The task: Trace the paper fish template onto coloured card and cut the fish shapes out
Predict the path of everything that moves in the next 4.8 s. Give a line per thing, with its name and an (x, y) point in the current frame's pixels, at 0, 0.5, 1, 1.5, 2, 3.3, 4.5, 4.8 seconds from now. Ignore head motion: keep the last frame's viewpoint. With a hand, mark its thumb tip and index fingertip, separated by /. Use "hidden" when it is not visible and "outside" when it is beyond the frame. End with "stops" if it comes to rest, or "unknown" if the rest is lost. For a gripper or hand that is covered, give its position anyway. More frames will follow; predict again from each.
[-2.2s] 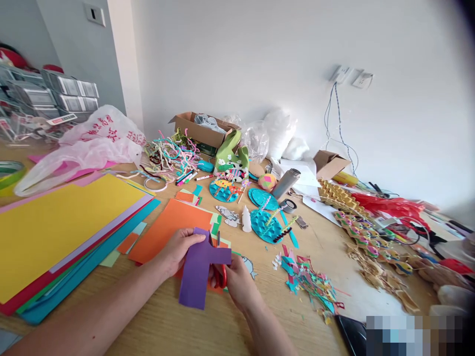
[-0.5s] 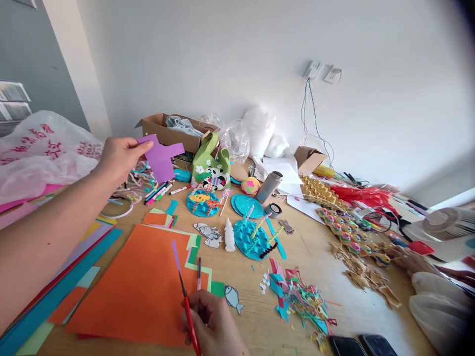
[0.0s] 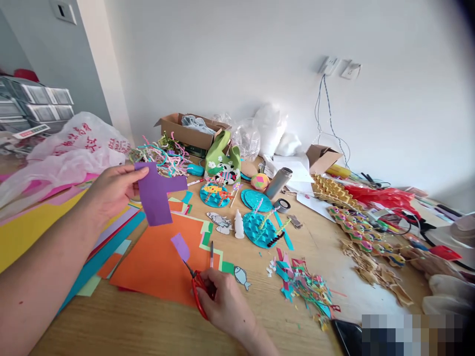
large notched purple card: (155, 192) (130, 242) (140, 284) (149, 291) (149, 291) (149, 291) (163, 270) (162, 267)
small purple card piece: (180, 247) (190, 244) (208, 230) (201, 232) (183, 203) (175, 206) stops
red-handled scissors: (197, 285) (201, 281) (212, 270) (204, 274) (213, 268) (222, 262) (239, 255) (242, 253)
left hand: (155, 170)/(153, 170) (144, 211)/(144, 209) (173, 244)/(171, 232) (201, 236)/(198, 238) (185, 200)/(184, 199) (175, 207)/(174, 200) (156, 269)/(162, 252) (153, 269)/(159, 248)
right hand: (202, 291)/(200, 296) (207, 287)/(206, 293) (214, 272)/(212, 271) (208, 279)/(208, 279) (218, 273)/(215, 268) (221, 266)/(219, 260) (239, 253)/(235, 250) (242, 249)/(237, 249)

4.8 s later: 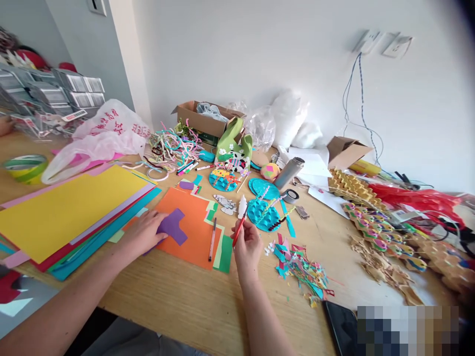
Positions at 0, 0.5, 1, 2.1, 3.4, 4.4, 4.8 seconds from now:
large notched purple card: (171, 226) (159, 235) (175, 226) stops
red-handled scissors: (240, 226) (239, 227) (240, 226) (258, 228) (240, 231) (231, 232) (227, 234)
yellow card sheet: (74, 208) (74, 208) (74, 208) (74, 208) (37, 154) (166, 238) (161, 236)
left hand: (164, 233)/(170, 217) (160, 228)/(168, 216) (175, 219)/(177, 210) (143, 258)/(151, 244) outside (121, 232)/(146, 225) (113, 220)/(142, 205)
right hand: (239, 222)/(236, 223) (238, 222)/(236, 223) (239, 222)/(237, 223) (258, 224)/(257, 224) (235, 225)/(239, 225) (216, 234)/(224, 230) (211, 237)/(222, 233)

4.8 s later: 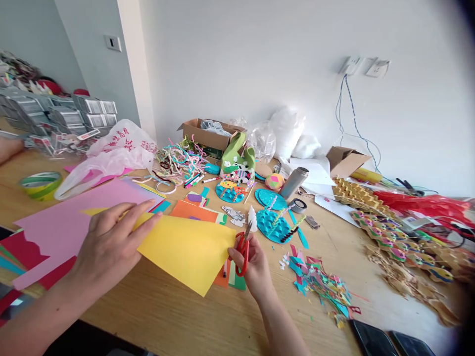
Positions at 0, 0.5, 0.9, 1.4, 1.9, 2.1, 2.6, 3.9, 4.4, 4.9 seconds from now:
red-handled scissors: (243, 246) (234, 249) (227, 253) (229, 253) (225, 254) (223, 256) (222, 258) (256, 267) stops
yellow card sheet: (178, 249) (166, 257) (165, 260) (165, 260) (165, 260) (165, 258) (163, 248) stops
slim pen: (225, 254) (225, 254) (225, 254) (226, 252) (244, 258) (252, 260) (253, 260) (272, 252) stops
left hand: (132, 233)/(161, 217) (148, 266)/(175, 259) (137, 273)/(172, 263) (133, 279)/(170, 265) (142, 283)/(170, 265) (136, 280)/(169, 264) (143, 264)/(171, 256) (201, 247)/(204, 256) stops
right hand: (228, 249)/(239, 245) (229, 251)/(233, 249) (230, 257)/(231, 255) (231, 255)/(232, 255) (227, 256)/(230, 257) (228, 258)/(229, 258) (231, 263)/(229, 258) (261, 268)/(259, 266) (260, 264)/(261, 265) (259, 263)/(259, 261)

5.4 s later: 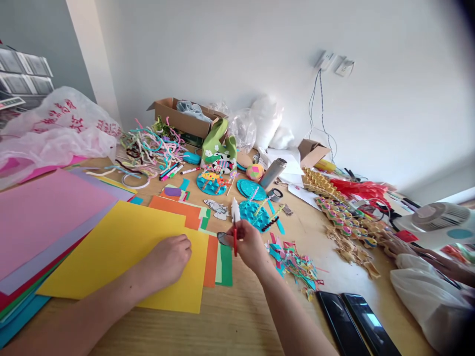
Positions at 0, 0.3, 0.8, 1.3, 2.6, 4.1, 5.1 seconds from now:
red-handled scissors: (235, 235) (197, 225) (213, 229) (203, 242) (206, 235) (210, 237) (205, 238)
small paper fish template: (224, 238) (191, 235) stops
left hand: (183, 255)/(186, 263) (182, 263)/(186, 265) (181, 262)/(186, 261) (190, 257)/(193, 242) (190, 253)/(193, 241) (190, 254)/(193, 242) (193, 259)/(193, 241)
right hand: (225, 236)/(231, 235) (197, 232)/(200, 227) (215, 230)/(215, 228) (213, 252)/(206, 249) (215, 250)/(209, 248) (215, 250)/(208, 240) (213, 252)/(207, 242)

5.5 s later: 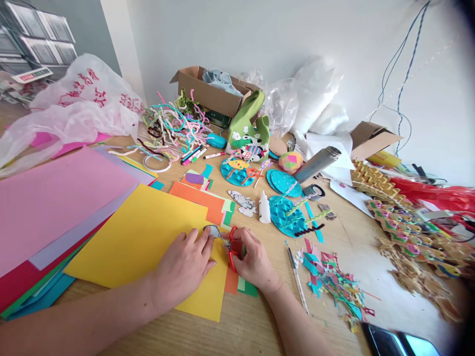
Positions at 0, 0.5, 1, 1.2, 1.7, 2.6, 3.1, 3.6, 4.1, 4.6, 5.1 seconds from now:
red-handled scissors: (232, 247) (232, 247) (231, 247) (235, 247) (254, 236) (276, 281) stops
slim pen: (297, 278) (297, 278) (297, 278) (297, 278) (297, 278) (299, 270) (306, 274) (236, 206) (227, 215) (221, 217) (220, 217)
right hand: (236, 254)/(230, 244) (236, 254)/(229, 244) (235, 255)/(230, 244) (237, 251)/(232, 240) (246, 234)/(250, 228) (305, 286)/(297, 275) (309, 272)/(293, 257) (244, 200)/(230, 205) (224, 208)/(224, 218) (215, 212)/(216, 220) (215, 212)/(216, 220)

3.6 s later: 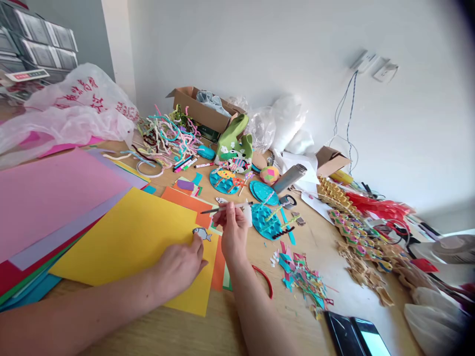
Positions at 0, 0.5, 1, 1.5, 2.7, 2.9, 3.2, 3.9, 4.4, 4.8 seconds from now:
slim pen: (225, 208) (216, 217) (211, 218) (210, 218) (214, 218) (213, 217) (215, 218) (216, 221) stops
right hand: (232, 202)/(220, 207) (214, 210)/(213, 219) (206, 214)/(206, 222) (206, 214)/(206, 222) (214, 212)/(214, 218) (212, 212)/(212, 217) (213, 213)/(213, 219) (218, 214)/(217, 220) (220, 214)/(218, 223) (220, 215)/(219, 224)

